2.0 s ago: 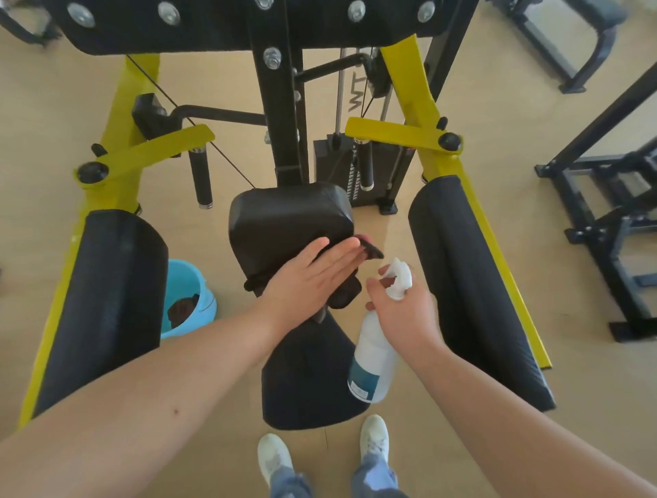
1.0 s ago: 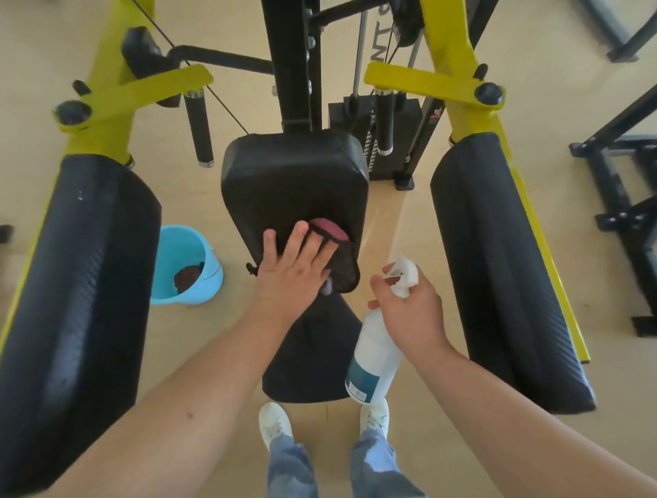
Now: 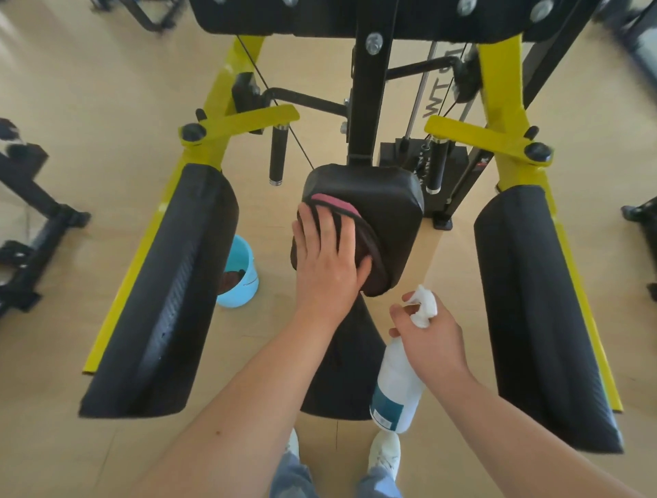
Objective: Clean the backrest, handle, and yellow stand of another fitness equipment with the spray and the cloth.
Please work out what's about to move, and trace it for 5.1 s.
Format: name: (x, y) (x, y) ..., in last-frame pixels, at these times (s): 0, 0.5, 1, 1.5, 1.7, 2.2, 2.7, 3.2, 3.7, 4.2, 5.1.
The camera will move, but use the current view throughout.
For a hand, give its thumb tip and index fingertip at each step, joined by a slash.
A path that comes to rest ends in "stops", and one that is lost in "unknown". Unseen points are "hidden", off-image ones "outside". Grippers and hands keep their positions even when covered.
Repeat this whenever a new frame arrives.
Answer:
white spray bottle with teal label: (400, 374) (396, 378) (388, 389) (396, 377) (397, 371) (405, 369) (423, 359) (433, 364) (436, 363) (389, 353) (374, 388)
maroon and dark gray cloth: (341, 238) (336, 282) (326, 294) (373, 288) (352, 288) (342, 287) (394, 230) (384, 257) (390, 260) (345, 218) (330, 325)
left hand: (359, 249)/(338, 209) (357, 300)/(338, 275) (346, 317)/(337, 289) (373, 303)/(403, 279) (338, 304)/(368, 280) (343, 298)/(376, 282) (405, 247)/(433, 203) (387, 266)/(403, 240) (368, 271)/(421, 248) (349, 227)/(344, 170) (322, 315)/(317, 315)
right hand: (400, 301)/(405, 298) (395, 314)/(400, 313) (386, 324)/(391, 322) (400, 312)/(408, 313) (403, 306)/(411, 307) (412, 306)/(420, 305) (435, 289)/(443, 288) (439, 302)/(446, 303) (444, 294)/(452, 296) (390, 275)/(408, 273) (370, 319)/(379, 320)

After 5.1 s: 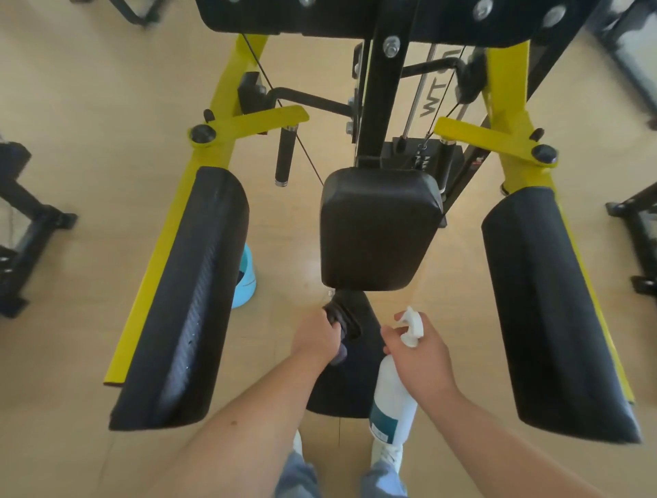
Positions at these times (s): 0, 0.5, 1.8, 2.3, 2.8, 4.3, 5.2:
white spray bottle with teal label: (395, 390) (399, 407) (383, 413) (406, 393) (371, 380) (355, 386) (341, 311)
maroon and dark gray cloth: (342, 327) (349, 350) (345, 333) (332, 313) (279, 312) (192, 487) (226, 341)
left hand: (335, 317)/(328, 317) (350, 336)/(341, 336) (367, 348)/(351, 332) (360, 316)/(341, 302) (261, 296)/(282, 288) outside/(154, 476) (241, 337)/(178, 323)
right hand: (388, 321)/(396, 322) (391, 337)/(398, 336) (341, 367)/(347, 356) (349, 356)/(343, 330) (310, 339)/(306, 301) (271, 367)/(271, 354) (273, 273)/(275, 257)

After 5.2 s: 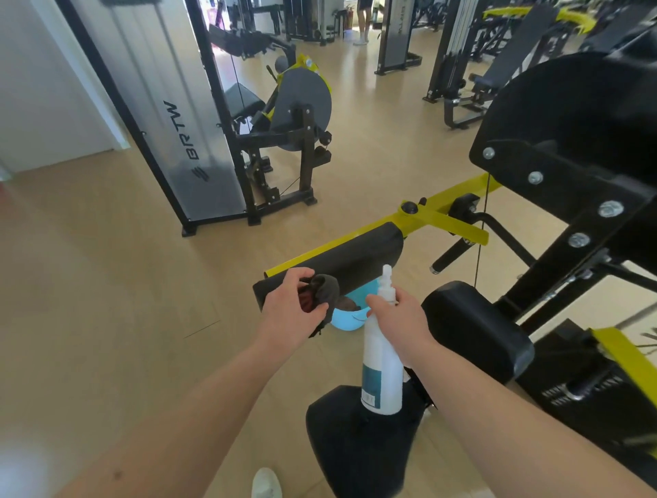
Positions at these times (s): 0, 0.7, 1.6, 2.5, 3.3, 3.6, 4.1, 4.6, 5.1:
white spray bottle with teal label: (382, 354) (358, 352) (363, 351) (347, 366) (354, 387) (360, 367) (346, 359) (354, 350) (372, 343)
maroon and dark gray cloth: (319, 297) (288, 285) (390, 250) (305, 297) (316, 332) (300, 343) (283, 304) (317, 293) (359, 269)
left hand: (326, 303)/(313, 270) (307, 302)/(324, 277) (399, 245)/(406, 240) (290, 310)/(313, 289) (327, 308)/(325, 303) (298, 314)/(305, 293) (288, 265)/(291, 264) (302, 310)/(317, 271) (352, 273)/(373, 238)
right hand: (368, 294)/(378, 290) (336, 296)/(345, 285) (373, 296)/(392, 292) (338, 303)/(346, 295) (331, 330)/(333, 334) (337, 314)/(339, 320) (327, 308)/(332, 313) (340, 301)/(344, 308) (363, 299)/(366, 308)

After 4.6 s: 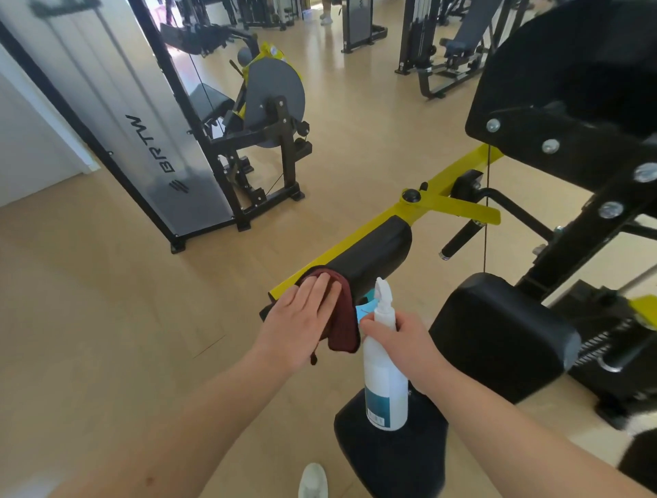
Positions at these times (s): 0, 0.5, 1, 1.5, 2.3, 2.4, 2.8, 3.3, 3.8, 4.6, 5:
white spray bottle with teal label: (385, 370) (401, 356) (404, 342) (411, 357) (380, 375) (383, 371) (396, 375) (385, 387) (373, 408) (444, 475) outside
maroon and dark gray cloth: (331, 308) (371, 274) (418, 254) (389, 282) (338, 316) (359, 301) (399, 279) (363, 300) (317, 322) (449, 376) (514, 469)
left hand: (317, 328)/(327, 283) (363, 278)/(381, 237) (413, 240)/(412, 226) (376, 291)/(402, 263) (320, 331)/(356, 299) (336, 321)/(372, 290) (375, 290)/(409, 260) (351, 305)/(382, 278) (291, 352)/(317, 315) (447, 376)/(474, 365) (529, 452)/(558, 438)
right hand: (359, 317)/(365, 323) (383, 308)/(387, 317) (401, 293)/(410, 287) (407, 305)/(412, 307) (376, 317)/(380, 323) (381, 314)/(386, 318) (399, 324)/(404, 327) (382, 329)/(386, 333) (356, 346)/(365, 344) (460, 396)/(492, 386) outside

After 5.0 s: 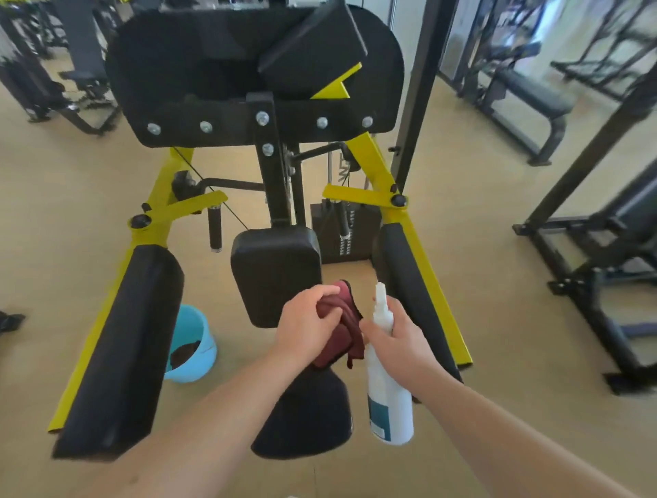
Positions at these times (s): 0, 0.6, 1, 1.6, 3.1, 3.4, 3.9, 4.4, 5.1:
white spray bottle with teal label: (388, 380) (376, 347) (365, 387) (388, 470) (439, 480) (477, 467) (493, 401) (462, 280) (460, 298)
maroon and dark gray cloth: (339, 323) (346, 281) (354, 296) (381, 329) (433, 364) (435, 355) (432, 335) (400, 247) (392, 237)
left hand: (336, 307)/(340, 286) (348, 285)/(350, 250) (349, 297)/(364, 259) (378, 331)/(405, 296) (419, 374)/(429, 329) (430, 366)/(427, 337) (438, 342)/(442, 312) (407, 255)/(412, 234) (400, 249)/(403, 228)
right hand: (364, 317)/(372, 302) (364, 280)/(375, 289) (367, 313)/(375, 324) (398, 385)/(405, 397) (456, 403)/(469, 394) (477, 387)/(484, 376) (473, 324)/(481, 319) (434, 229)/(442, 218) (434, 248)/(440, 230)

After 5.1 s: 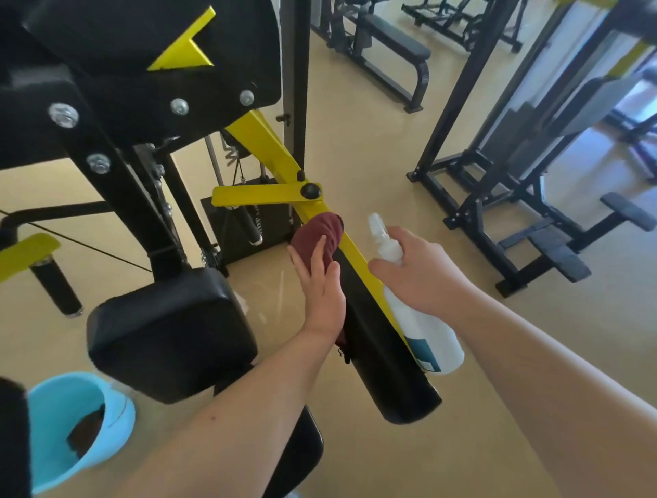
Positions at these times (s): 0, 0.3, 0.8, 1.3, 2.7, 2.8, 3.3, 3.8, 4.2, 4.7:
white spray bottle with teal label: (419, 312) (469, 374) (517, 424) (444, 342) (518, 443) (523, 455) (473, 381) (394, 260) (356, 224) (345, 210)
maroon and dark gray cloth: (318, 246) (360, 315) (412, 386) (365, 321) (405, 380) (417, 399) (374, 348) (310, 265) (287, 240) (277, 254)
left hand: (332, 259)/(329, 232) (382, 340)/(362, 304) (434, 416)/(419, 377) (384, 342)/(371, 306) (419, 403)/(419, 362) (421, 421)/(432, 381) (353, 373)/(388, 336) (305, 257)/(301, 229) (274, 223)/(271, 222) (256, 249)/(250, 250)
right hand: (376, 258)/(376, 232) (418, 313)/(417, 284) (456, 356)/(459, 331) (396, 286)/(399, 266) (458, 367)/(462, 349) (462, 375)/(465, 355) (410, 315)/(412, 292) (342, 218)/(333, 183) (299, 209)/(287, 184) (301, 222)/(306, 214)

